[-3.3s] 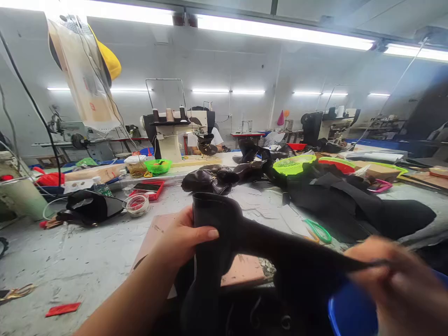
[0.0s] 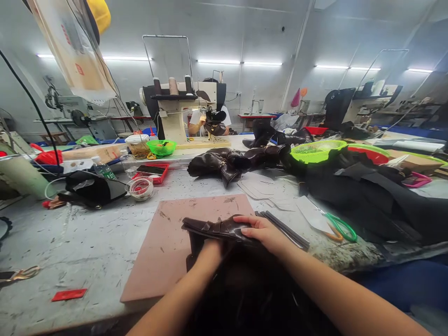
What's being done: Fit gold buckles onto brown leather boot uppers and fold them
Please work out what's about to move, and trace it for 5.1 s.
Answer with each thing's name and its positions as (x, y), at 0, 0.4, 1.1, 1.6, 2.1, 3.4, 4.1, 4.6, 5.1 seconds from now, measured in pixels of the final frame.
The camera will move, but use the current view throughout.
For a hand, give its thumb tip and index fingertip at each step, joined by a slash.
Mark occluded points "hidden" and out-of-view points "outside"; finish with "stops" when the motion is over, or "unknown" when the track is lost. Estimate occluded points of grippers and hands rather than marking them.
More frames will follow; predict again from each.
brown leather boot upper: (224, 231) (212, 238) (202, 297) (209, 312) (181, 323) (171, 334) outside outside outside
black fabric boot lining: (242, 280) (257, 304) (241, 248) (220, 246) (192, 243) (177, 241) (179, 244) (185, 245) (205, 233)
left hand: (234, 231)/(231, 227) (176, 227)/(182, 230) (223, 247)/(221, 250) (203, 257)/(201, 251) (200, 271)/(193, 250) (167, 296)/(166, 270) (171, 286)/(169, 281) (166, 302)/(164, 307) (190, 283)/(193, 279)
right hand: (239, 232)/(232, 220) (249, 257)/(232, 217) (260, 257)/(258, 263) (243, 297)/(241, 304) (223, 305)/(219, 317) (199, 264)/(212, 265) (196, 262)/(214, 263) (200, 270)/(218, 270) (211, 266)/(224, 273)

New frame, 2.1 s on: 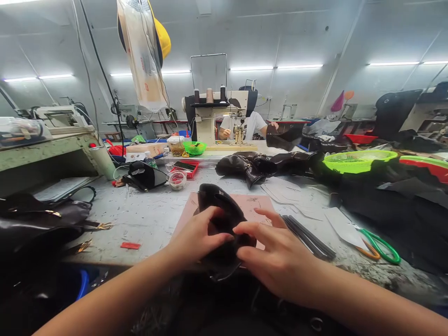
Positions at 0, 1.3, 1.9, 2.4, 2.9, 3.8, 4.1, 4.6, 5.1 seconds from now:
brown leather boot upper: (221, 252) (219, 250) (218, 252) (226, 252) (234, 257) (257, 285) (258, 293) (259, 298) (261, 293)
black fabric boot lining: (225, 213) (217, 207) (218, 209) (224, 209) (238, 203) (251, 230) (248, 234) (247, 238) (257, 235)
left hand: (230, 234)/(224, 220) (211, 236)/(208, 224) (214, 230)/(211, 231) (210, 240)/(209, 242) (226, 233)/(227, 232) (220, 245)/(222, 251) (218, 259)/(228, 255) (227, 260)/(251, 253) (235, 251)/(258, 245)
right hand: (248, 251)/(244, 260) (230, 226)/(241, 228) (228, 225)/(242, 228) (233, 226)/(245, 230) (242, 223)/(250, 232) unknown

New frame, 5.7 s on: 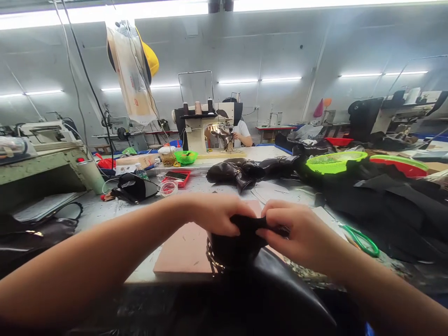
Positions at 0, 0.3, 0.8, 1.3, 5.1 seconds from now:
brown leather boot upper: (255, 278) (250, 260) (253, 271) (251, 281) (223, 262)
black fabric boot lining: (249, 226) (254, 213) (246, 225) (246, 236) hidden
left hand: (238, 233)/(254, 236) (240, 213)/(234, 217) (237, 236)/(239, 237) (241, 245)/(242, 250) (182, 270)/(200, 267)
right hand: (263, 227)/(277, 242) (254, 229)/(255, 224) (251, 239)/(249, 238) (243, 242)/(250, 240) (256, 279)/(243, 261)

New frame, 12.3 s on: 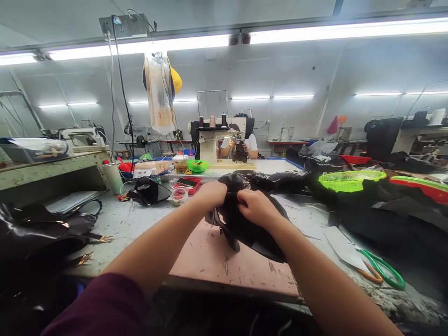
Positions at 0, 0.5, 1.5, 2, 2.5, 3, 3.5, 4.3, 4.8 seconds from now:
brown leather boot upper: (245, 222) (245, 225) (222, 237) (243, 225) (244, 222) (245, 224) stops
black fabric boot lining: hidden hidden (238, 267) (256, 249) (246, 247) (247, 255) (249, 253) (242, 249) (232, 249)
left hand: (218, 201)/(222, 199) (230, 197)/(226, 198) (226, 278)/(229, 283) (251, 324)/(252, 284) (240, 265)/(235, 264) (230, 267)/(225, 266) (231, 272)/(234, 267) (256, 291)/(260, 271) (229, 274)/(227, 267)
right hand: (241, 205)/(240, 206) (249, 199)/(245, 187) (248, 277)/(243, 263) (256, 238)/(252, 237) (252, 265)/(252, 265) (253, 269)/(258, 272) (255, 278)/(262, 276) (257, 242)/(251, 238) unknown

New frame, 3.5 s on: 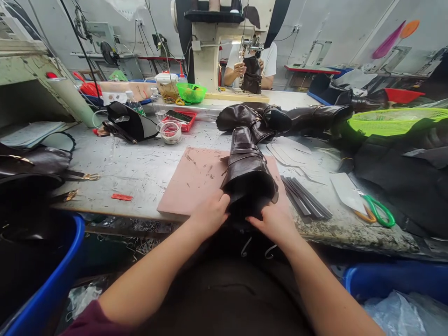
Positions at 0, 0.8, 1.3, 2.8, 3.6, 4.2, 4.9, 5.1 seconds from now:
brown leather boot upper: (246, 168) (245, 170) (245, 171) (246, 169) (248, 174) (246, 182) (215, 177) (215, 184)
black fabric boot lining: (246, 196) (240, 193) (228, 193) (234, 196) (229, 193) (229, 204) (218, 194) hidden
left hand: (226, 212)/(229, 208) (249, 227)/(255, 211) (224, 214)/(221, 208) (229, 204)/(235, 188) (223, 206)/(224, 204) (212, 231)/(217, 224) (244, 218)/(253, 223) (223, 222)/(228, 218)
right hand: (249, 217)/(256, 214) (258, 187)/(251, 182) unknown

